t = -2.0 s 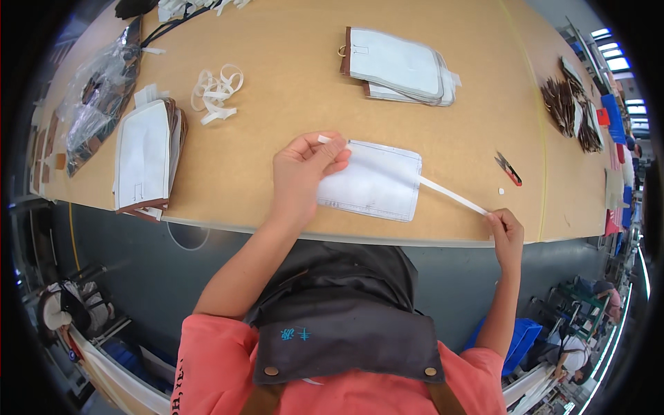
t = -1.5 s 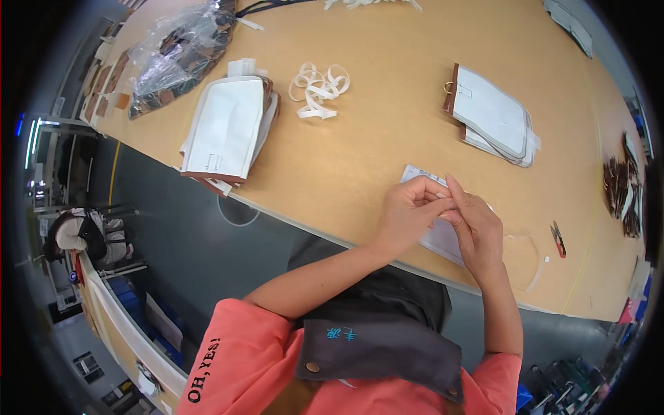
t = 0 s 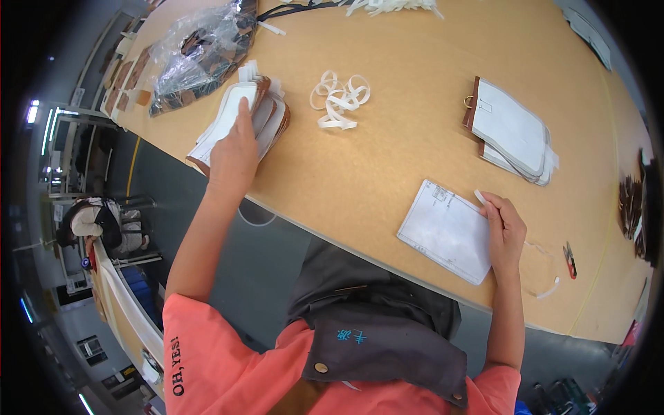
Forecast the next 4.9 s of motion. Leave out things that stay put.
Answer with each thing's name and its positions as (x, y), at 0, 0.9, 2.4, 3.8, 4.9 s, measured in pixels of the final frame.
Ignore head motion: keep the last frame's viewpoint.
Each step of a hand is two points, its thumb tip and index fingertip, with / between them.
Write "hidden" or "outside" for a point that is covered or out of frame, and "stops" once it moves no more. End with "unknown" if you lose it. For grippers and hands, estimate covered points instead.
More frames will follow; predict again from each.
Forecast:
white card panel with printed markings: (447, 230) (455, 233) (452, 230) (454, 233) (460, 236)
long thin white tape strip: (542, 252) (521, 212) (510, 194) (522, 207) (501, 219)
stack of white-backed brown leather panels: (237, 122) (244, 139) stops
left hand: (243, 143)/(238, 105) (416, 234)/(424, 205) (412, 248)/(423, 220) (422, 230)/(424, 150) (416, 225)/(434, 195)
right hand: (489, 205)/(485, 195) (459, 190)/(454, 183) (450, 210)/(439, 195) (448, 199)/(437, 192) (505, 222)/(505, 219)

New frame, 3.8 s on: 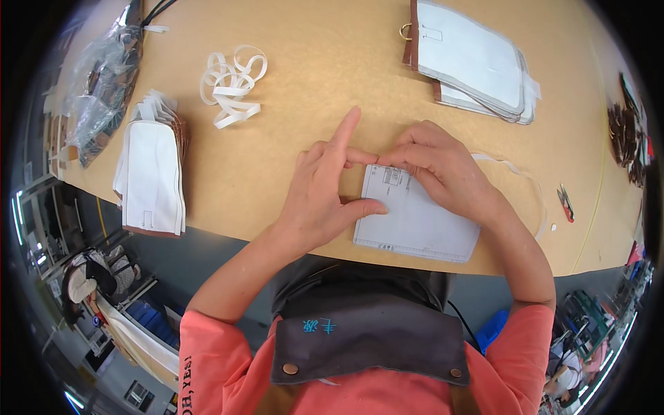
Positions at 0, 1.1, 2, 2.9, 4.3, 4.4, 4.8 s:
white card panel with printed markings: (417, 216) (419, 211) (419, 213) (417, 210) (415, 206) (415, 205) (415, 197)
long thin white tape strip: (504, 163) (477, 176) (483, 176) (484, 184) (481, 188) (482, 189) (481, 177)
left hand: (379, 209)/(355, 112) (370, 204)/(384, 164) (368, 205)/(396, 164) (368, 206)/(391, 166) (365, 203)/(385, 165) (365, 202)/(385, 164) (370, 199)/(379, 161)
right hand: (404, 164)/(387, 161) (483, 175)/(482, 172) (492, 182)/(492, 176) (489, 189)/(489, 186) (474, 239)/(478, 231) (471, 244)/(476, 236) (460, 245)/(476, 228)

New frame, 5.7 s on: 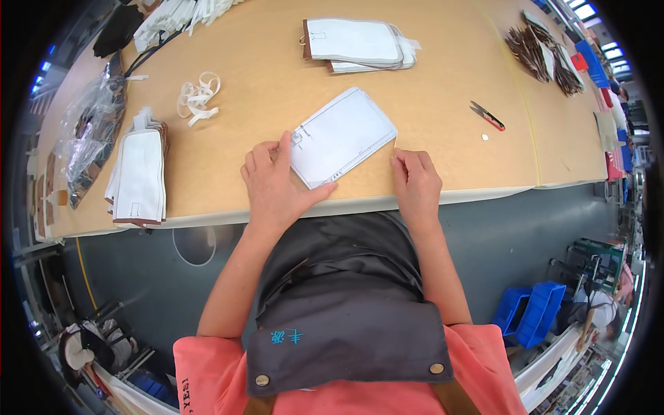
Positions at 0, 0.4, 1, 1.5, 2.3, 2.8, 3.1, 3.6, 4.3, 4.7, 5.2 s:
white card panel with printed markings: (340, 136) (344, 130) (344, 129) (348, 123) (343, 138) (328, 148) (328, 146) stops
long thin white tape strip: (395, 143) (383, 143) (363, 156) hidden hidden hidden (309, 192) (295, 182) hidden hidden hidden
left hand: (325, 185)/(288, 134) (335, 178)/(293, 130) (341, 176)/(296, 128) (360, 172)/(296, 135) (330, 174)/(306, 118) (318, 184)/(300, 115) (303, 204)/(285, 185) (292, 189)/(287, 187) (292, 185)/(284, 184) (289, 182)/(278, 172) (283, 185)/(269, 154)
right hand: (396, 161)/(398, 151) (375, 170)/(375, 160) (354, 176)/(358, 165) (346, 189)/(352, 173) (368, 187)/(372, 136) (334, 190)/(317, 127) (336, 187)/(316, 126) (334, 183)/(315, 124) (329, 182)/(319, 123) stops

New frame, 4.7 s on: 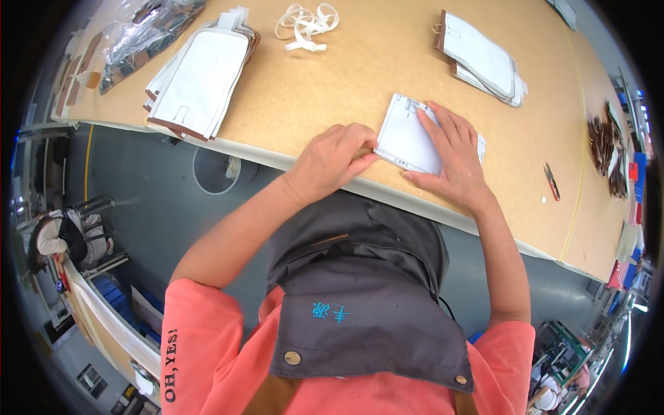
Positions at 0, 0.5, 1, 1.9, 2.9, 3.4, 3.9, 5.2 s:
white card panel with printed markings: (425, 138) (423, 136) (425, 140) (425, 142) (424, 137) (491, 135) (554, 187) (429, 164)
white-backed brown leather panel with gold ring: (478, 52) (478, 52) (478, 52) (478, 52) (478, 52) (476, 52) (510, 53) (393, 143)
left hand: (371, 156)/(369, 141) (366, 156)/(369, 120) (387, 162)/(418, 94) (379, 161)/(414, 94) (319, 57)/(318, 32) (437, 36)/(419, 21) (496, 30)/(484, 21) (351, 97)/(393, 125)
right hand: (409, 174)/(424, 114) (408, 171)/(425, 113) (407, 174)/(431, 108) (420, 183)/(447, 115) (424, 177)/(453, 115) (477, 176)/(516, 129) (554, 210)/(566, 176) (430, 212)/(450, 146)

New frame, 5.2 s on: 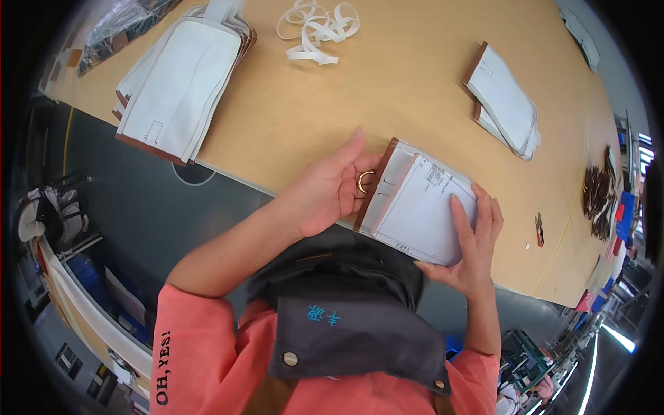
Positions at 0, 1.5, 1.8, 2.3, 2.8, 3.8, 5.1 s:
white-backed brown leather panel with gold ring: (394, 185) (391, 188) (390, 189) (389, 192) (386, 193) stops
left hand: (358, 128)/(398, 163) (370, 125)/(416, 171) (371, 128)/(417, 176) (374, 131)/(417, 178) (379, 135)/(419, 169) (375, 129)/(423, 177) (374, 121)/(423, 169)
right hand: (419, 258)/(453, 199) (418, 252)/(447, 190) (418, 253)/(444, 191) (418, 251)/(443, 191) stops

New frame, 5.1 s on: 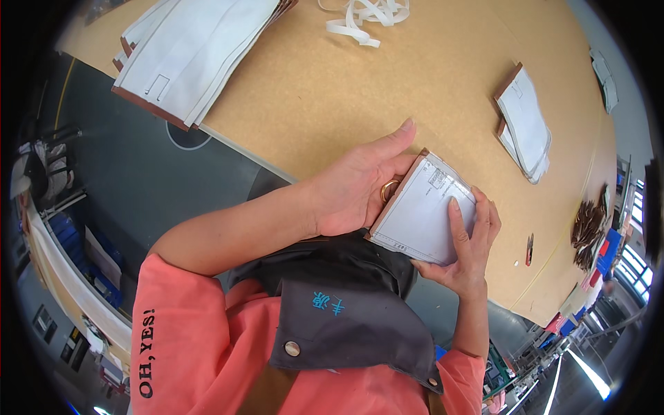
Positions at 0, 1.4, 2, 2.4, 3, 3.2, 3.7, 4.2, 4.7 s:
white card panel with printed markings: (426, 212) (427, 212) (425, 213) (423, 212) (398, 198) (355, 180) (311, 227) (325, 208) (322, 198)
white-backed brown leather panel with gold ring: (397, 194) (398, 197) (405, 180) (397, 181) (432, 152) (413, 117) (415, 185) (413, 175) (409, 168)
left hand: (408, 117)/(441, 174) (408, 114)/(445, 189) (432, 208)/(444, 188) (427, 214)/(435, 189) (367, 187)/(378, 137) (313, 183)/(327, 96) (268, 253)/(289, 142) (280, 221)/(293, 146) (278, 201)/(291, 135)
right hand: (414, 255)/(450, 200) (414, 255)/(450, 200) (416, 253)/(447, 202) (413, 254)/(444, 204) (488, 245)/(496, 211) (465, 228)/(448, 192) (441, 225)/(412, 223) (440, 227)/(410, 223) (439, 225)/(408, 219)

